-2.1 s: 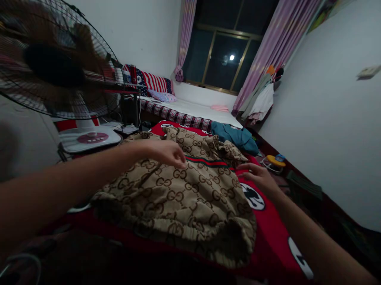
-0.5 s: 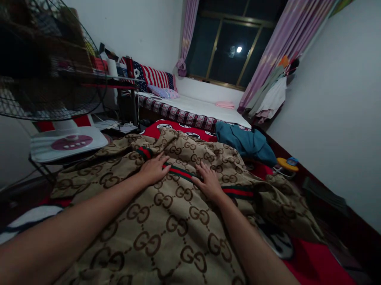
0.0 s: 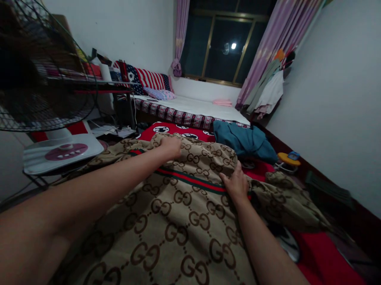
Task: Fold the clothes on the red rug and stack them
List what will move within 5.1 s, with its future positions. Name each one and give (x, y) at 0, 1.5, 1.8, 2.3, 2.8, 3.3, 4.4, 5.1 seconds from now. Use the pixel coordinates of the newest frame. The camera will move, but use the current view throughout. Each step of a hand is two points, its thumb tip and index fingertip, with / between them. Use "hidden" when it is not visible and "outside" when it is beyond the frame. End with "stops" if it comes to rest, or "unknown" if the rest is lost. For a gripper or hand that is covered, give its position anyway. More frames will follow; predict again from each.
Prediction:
tan monogram-patterned jacket: (182, 206) (187, 204) (182, 200) (182, 194) (189, 202) (189, 202) (185, 213) (172, 206)
left hand: (184, 150)/(181, 146) (196, 170)/(196, 158) (183, 145)/(181, 136) (178, 135)/(180, 134) (195, 168)/(195, 156) (195, 171)/(199, 164) (184, 173)/(185, 162) (141, 139)/(142, 134)
right hand: (223, 173)/(238, 162) (211, 176)/(213, 167) (217, 170)/(221, 162) (220, 169)/(222, 161) (224, 167)/(229, 164) (238, 154)/(236, 148) (223, 183)/(222, 173) (193, 177)/(194, 170)

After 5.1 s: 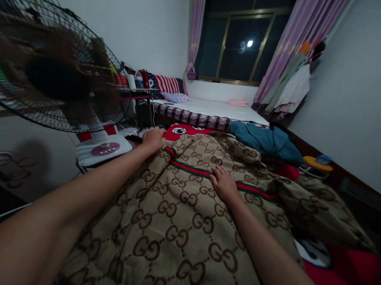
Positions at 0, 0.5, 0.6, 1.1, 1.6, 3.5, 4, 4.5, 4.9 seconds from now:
tan monogram-patterned jacket: (193, 199) (194, 198) (196, 197) (194, 198) hidden (215, 173) (225, 190) (218, 186) (213, 182)
left hand: (165, 138)/(166, 134) (164, 114)/(158, 116) (187, 106)/(188, 105) (174, 159)/(174, 159) unknown
right hand: (212, 175)/(212, 168) (211, 175)/(211, 169) (212, 175)/(212, 169) (213, 176)/(210, 173) (213, 176)/(210, 174) (226, 111)/(225, 109) (257, 173)/(265, 180) unknown

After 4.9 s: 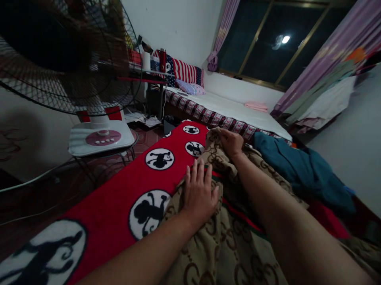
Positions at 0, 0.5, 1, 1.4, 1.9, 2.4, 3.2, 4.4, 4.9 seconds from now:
tan monogram-patterned jacket: (229, 218) (237, 229) outside outside outside (255, 258) (244, 229) (249, 262) (249, 262)
left hand: (216, 188)/(211, 167) (218, 193)/(210, 176) (213, 205)/(214, 186) (212, 213)/(220, 201) (223, 243)/(225, 215) unknown
right hand: (219, 135)/(219, 131) (220, 161)/(220, 151) (230, 227)/(212, 207) outside (268, 249)/(246, 228) (321, 221)/(306, 214) (248, 166)/(250, 164) (222, 180)/(222, 168) (221, 205)/(222, 187)

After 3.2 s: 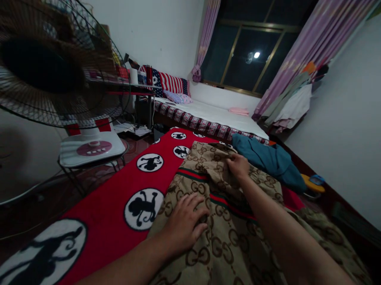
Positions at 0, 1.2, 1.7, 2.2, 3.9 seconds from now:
tan monogram-patterned jacket: (221, 210) (220, 227) (220, 227) (222, 251) (240, 250)
left hand: (206, 226)/(209, 216) (205, 231)/(208, 221) (202, 224)/(207, 218) outside unknown
right hand: (227, 162)/(229, 160) (206, 175)/(205, 165) (205, 196)/(206, 181) (204, 198)/(200, 187) outside/(188, 252)

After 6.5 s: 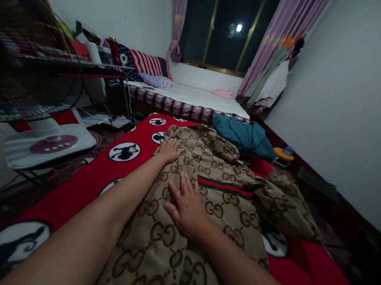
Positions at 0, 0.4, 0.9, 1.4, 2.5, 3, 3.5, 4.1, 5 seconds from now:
tan monogram-patterned jacket: (202, 198) (202, 198) (199, 199) (198, 200) (186, 204) (175, 204) (170, 191) (180, 183) (183, 181)
left hand: (182, 149)/(179, 142) (191, 158)/(189, 147) (188, 161)/(187, 150) (189, 186)/(192, 173) (166, 170)/(183, 164) (149, 125)/(165, 117) (143, 144)/(140, 146) (186, 148)/(181, 138) (180, 143)/(182, 138)
right hand: (164, 205)/(169, 181) (152, 217)/(158, 189) (271, 175)/(273, 167) (367, 154)/(339, 141) (246, 255)/(246, 224) (211, 249)/(214, 205) (172, 207)/(174, 183) (204, 180)/(198, 174) (222, 137)/(223, 134)

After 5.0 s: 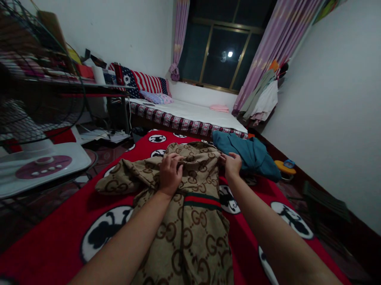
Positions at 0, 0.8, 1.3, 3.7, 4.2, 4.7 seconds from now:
tan monogram-patterned jacket: (185, 207) (184, 219) (184, 219) (185, 244) (173, 241) (176, 256)
left hand: (182, 165)/(183, 159) (193, 175)/(190, 166) (189, 183)/(190, 171) (176, 253)/(202, 221) (163, 203)/(172, 198) outside
right hand: (224, 156)/(225, 153) (196, 173)/(201, 164) (242, 254)/(227, 231) unknown

